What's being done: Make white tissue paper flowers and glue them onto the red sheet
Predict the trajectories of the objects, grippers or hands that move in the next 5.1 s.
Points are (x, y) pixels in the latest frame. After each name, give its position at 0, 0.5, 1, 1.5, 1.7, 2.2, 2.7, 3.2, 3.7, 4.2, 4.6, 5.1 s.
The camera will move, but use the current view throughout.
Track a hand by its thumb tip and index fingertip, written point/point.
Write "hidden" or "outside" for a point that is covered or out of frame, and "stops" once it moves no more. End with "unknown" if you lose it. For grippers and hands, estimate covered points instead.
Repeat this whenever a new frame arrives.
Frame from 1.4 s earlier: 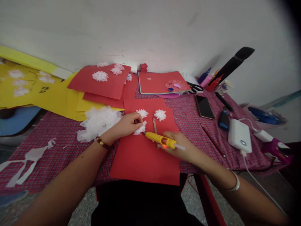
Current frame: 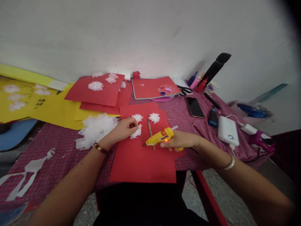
yellow hot glue gun: (161, 137) (179, 122) (184, 126) stops
wooden craft stick: (151, 133) (151, 133) (151, 133) (151, 133) (151, 133) (149, 126) (171, 121) (172, 116) (170, 117) (171, 117) (171, 116) (165, 116)
small white tissue petal: hidden (134, 121) (140, 125) (142, 125) (142, 123) (130, 115) (135, 119) (139, 119) (137, 118) (137, 117) (142, 120) (142, 122)
left hand: (137, 128)/(137, 129) (134, 120)/(130, 120) (140, 123)/(138, 127) (144, 130)/(140, 130) (140, 128)/(137, 130) (124, 116)/(130, 112) (130, 121)/(136, 116) (131, 121)/(137, 118) (134, 120)/(133, 114) (134, 115)/(133, 117) (141, 121)/(141, 120) (142, 123)/(141, 124)
right hand: (161, 146)/(158, 147) (182, 127)/(180, 121) (142, 124)/(142, 125) (145, 124)/(147, 126) (146, 122)/(149, 124) (154, 132)/(150, 127) (160, 120)/(159, 118) (164, 112)/(161, 120) (161, 113)/(158, 121) (157, 117)/(154, 120) (158, 113)/(153, 115) (155, 114)/(155, 117)

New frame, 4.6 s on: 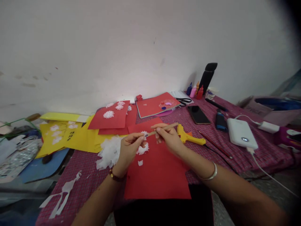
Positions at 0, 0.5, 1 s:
small white tissue petal: (145, 136) (146, 138) (155, 145)
left hand: (144, 138)/(144, 136) (146, 138)/(145, 140) (149, 149)/(150, 149)
right hand: (156, 129)/(153, 130) (155, 129)/(155, 132) (158, 131)/(160, 133)

